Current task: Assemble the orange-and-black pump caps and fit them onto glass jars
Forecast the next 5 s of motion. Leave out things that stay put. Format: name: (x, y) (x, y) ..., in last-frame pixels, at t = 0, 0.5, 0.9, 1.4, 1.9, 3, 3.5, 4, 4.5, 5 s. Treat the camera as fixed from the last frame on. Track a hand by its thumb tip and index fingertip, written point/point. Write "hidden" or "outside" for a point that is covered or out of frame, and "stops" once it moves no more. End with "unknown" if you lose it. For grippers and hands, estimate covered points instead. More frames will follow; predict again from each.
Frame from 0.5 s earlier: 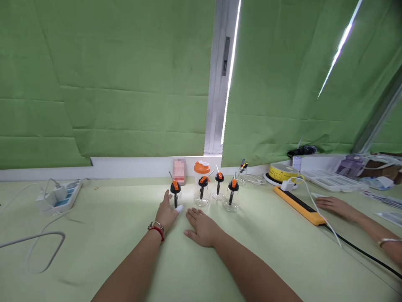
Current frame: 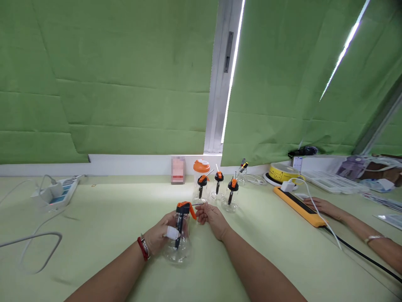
clear glass jar: (179, 246) (165, 252) (161, 252) (162, 253) (160, 256) (159, 254) (158, 248) (161, 244) (179, 235) (185, 224)
black pump cap with metal spout: (183, 209) (171, 214) (170, 215) (170, 217) (168, 218) (168, 219) (160, 214) (160, 212) (161, 211) (161, 225)
orange pump lever: (191, 209) (182, 215) (181, 217) (180, 221) (178, 221) (177, 221) (171, 213) (170, 210) (171, 203) (166, 204)
black pump tube: (178, 237) (166, 247) (163, 248) (162, 250) (160, 252) (160, 250) (158, 242) (161, 240) (178, 233) (182, 223)
left hand: (176, 236)/(188, 219) (162, 238)/(179, 225) (161, 237)/(177, 224) (173, 215)/(175, 215) (172, 214)/(172, 218) (171, 213)/(171, 219) (163, 208)/(164, 214) (162, 207)/(164, 209) (166, 210)/(167, 206) (169, 206)/(166, 218)
right hand: (205, 201)/(196, 209) (201, 203)/(199, 218) (200, 206)/(199, 219) (194, 214)/(198, 217) (197, 210)/(196, 219) (195, 212)/(196, 217) (192, 224)/(191, 225) (185, 223)/(185, 215) (184, 229)/(184, 216) (185, 249)/(182, 208)

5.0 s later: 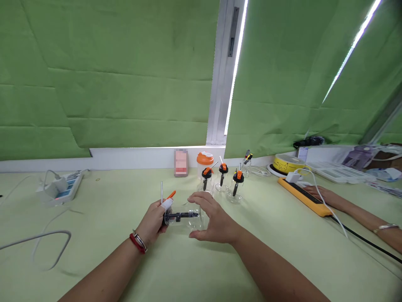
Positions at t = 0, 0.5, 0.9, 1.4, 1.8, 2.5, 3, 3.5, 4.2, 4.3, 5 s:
clear glass jar: (193, 216) (190, 212) (192, 213) (192, 218) (191, 215) (246, 208) (248, 202) stops
black pump cap with metal spout: (166, 217) (166, 218) (167, 218) (169, 220) (167, 218) (161, 214) (163, 214) (173, 202) (173, 218) stops
orange pump lever: (170, 196) (169, 196) (170, 197) (172, 200) (172, 197) (166, 199) (168, 197) (169, 200) (177, 236) (177, 236) (180, 235)
black pump tube: (188, 215) (187, 212) (188, 214) (189, 218) (184, 214) (183, 210) (185, 211) (193, 204) (193, 218) (194, 219) (191, 216)
left hand: (174, 199)/(171, 210) (171, 201)/(168, 211) (172, 201)/(168, 212) (174, 203)/(169, 213) (173, 200)/(170, 213) (166, 201)/(167, 210) (167, 200)/(166, 207) (161, 198)/(159, 189) (183, 220)/(181, 225) stops
right hand: (193, 241)/(188, 201) (197, 214)/(197, 189) (200, 205)/(198, 191) (196, 215)/(195, 195) (197, 217)/(186, 215) (240, 218)/(249, 204) (231, 220)/(234, 199) (194, 207)/(188, 210) (193, 221)/(191, 216) (193, 221)/(191, 215) (190, 219)/(187, 212)

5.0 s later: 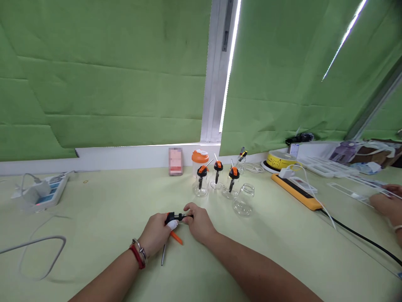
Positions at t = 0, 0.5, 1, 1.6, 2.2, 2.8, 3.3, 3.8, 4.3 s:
black pump cap with metal spout: (170, 218) (170, 218) (170, 217) (170, 218) (169, 218) (169, 218) (170, 218) (167, 217) (159, 211)
orange pump lever: (176, 237) (178, 236) (178, 236) (178, 236) (177, 236) (177, 235) (177, 236) (175, 236) (163, 232)
black pump tube: (187, 216) (186, 216) (187, 215) (187, 215) (187, 216) (187, 215) (187, 216) (187, 216) (202, 212)
left hand: (177, 222)/(175, 228) (177, 221)/(175, 228) (177, 220)/(174, 228) (177, 221)/(175, 228) (177, 220)/(175, 228) (177, 220)/(174, 228) (177, 220)/(174, 228) (176, 220)/(171, 227) (164, 212)/(160, 217)
right hand: (186, 219)/(183, 213) (187, 219)/(184, 215) (187, 219)/(184, 215) (187, 219)/(184, 214) (186, 219)/(184, 214) (186, 218)/(183, 214) (186, 219)/(184, 212) (186, 219)/(185, 217) (198, 217)/(198, 214)

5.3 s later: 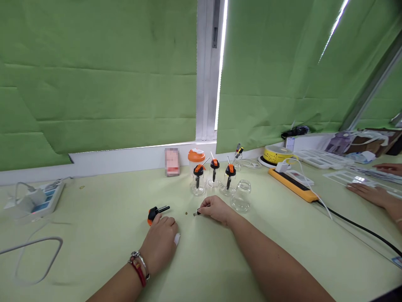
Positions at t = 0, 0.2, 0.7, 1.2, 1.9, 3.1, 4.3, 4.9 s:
black pump cap with metal spout: (153, 213) (153, 213) (153, 213) (153, 213) (153, 213) (160, 215) (170, 276) (166, 257)
orange pump lever: (150, 222) (150, 222) (150, 222) (150, 222) (150, 222) (158, 240) (160, 267) (137, 272)
thin metal rod: hidden hidden hidden hidden hidden (170, 211) (183, 231) (173, 219)
left hand: (176, 232)/(176, 241) (180, 230)/(183, 223) (198, 244)/(200, 222) (200, 242)/(201, 219) (199, 242)/(200, 214) (163, 220)/(163, 206) (162, 294)/(181, 276) (157, 274)/(169, 259)
right hand: (199, 211)/(201, 211) (199, 211)/(201, 211) (198, 211)/(201, 211) (202, 211)/(205, 213) (200, 230)/(198, 220) (195, 217)/(196, 209) (186, 220)/(188, 223) (173, 227)/(175, 233)

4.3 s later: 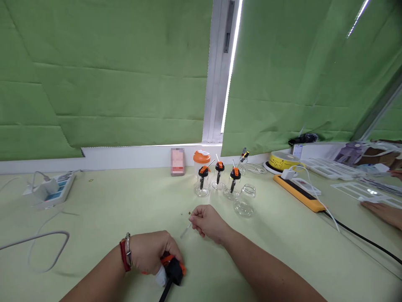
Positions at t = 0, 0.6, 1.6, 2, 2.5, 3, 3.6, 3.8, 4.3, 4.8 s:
black pump cap with metal spout: (173, 271) (170, 253) (197, 202) (180, 222) (136, 205) (135, 201) (125, 194) (128, 195) (134, 213) (132, 217)
orange pump lever: (167, 259) (147, 261) (160, 223) (156, 219) stops
thin metal rod: (186, 230) (177, 217) stops
glass jar with orange-and-black pump cap: (202, 183) (202, 183) (202, 183) (202, 183) (202, 183) (202, 183) (202, 185) (202, 187) (199, 191) (188, 250)
left hand: (165, 287)/(184, 273) (160, 268)/(172, 255) (163, 211)/(159, 216) (177, 228)/(184, 205) (140, 208)/(138, 206) (138, 205)/(138, 201) (129, 195)/(128, 185) (132, 197)/(129, 186) (131, 219)/(134, 214) unknown
right hand: (190, 219)/(192, 222) (176, 225)/(178, 230) (192, 205)/(199, 198) (176, 236)/(179, 210) (212, 192)/(217, 180) (209, 196)/(213, 179) (201, 182)/(200, 170) (204, 182)/(202, 172) (202, 186)/(203, 171) (180, 254)/(185, 218)

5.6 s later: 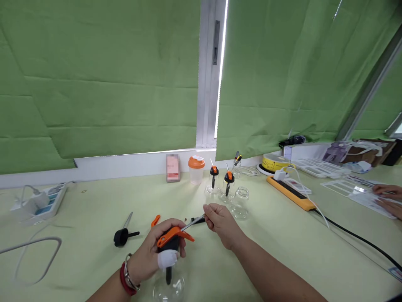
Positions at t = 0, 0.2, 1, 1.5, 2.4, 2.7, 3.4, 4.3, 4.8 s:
black pump tube: (198, 220) (198, 220) (198, 220) (198, 220) (198, 220) (193, 221) (183, 223) hidden hidden
glass jar with orange-and-black pump cap: (169, 273) (166, 274) (167, 285) (166, 285) (164, 291) (158, 295) (171, 278) (190, 233) (191, 232)
left hand: (180, 253)/(186, 227) (172, 251)/(184, 233) (164, 264)/(176, 255) (164, 264)/(176, 255) (161, 267)/(176, 257) (158, 272)/(174, 261) (161, 252)/(173, 245) (175, 216)/(171, 229) (172, 216)/(172, 233)
right hand: (205, 203)/(208, 218) (200, 209)/(206, 224) (191, 222)/(194, 235) (189, 227)/(193, 233) (191, 227)/(192, 229) (183, 228)/(184, 235) (194, 218)/(193, 227) (206, 240)/(198, 220) (208, 223)/(200, 214)

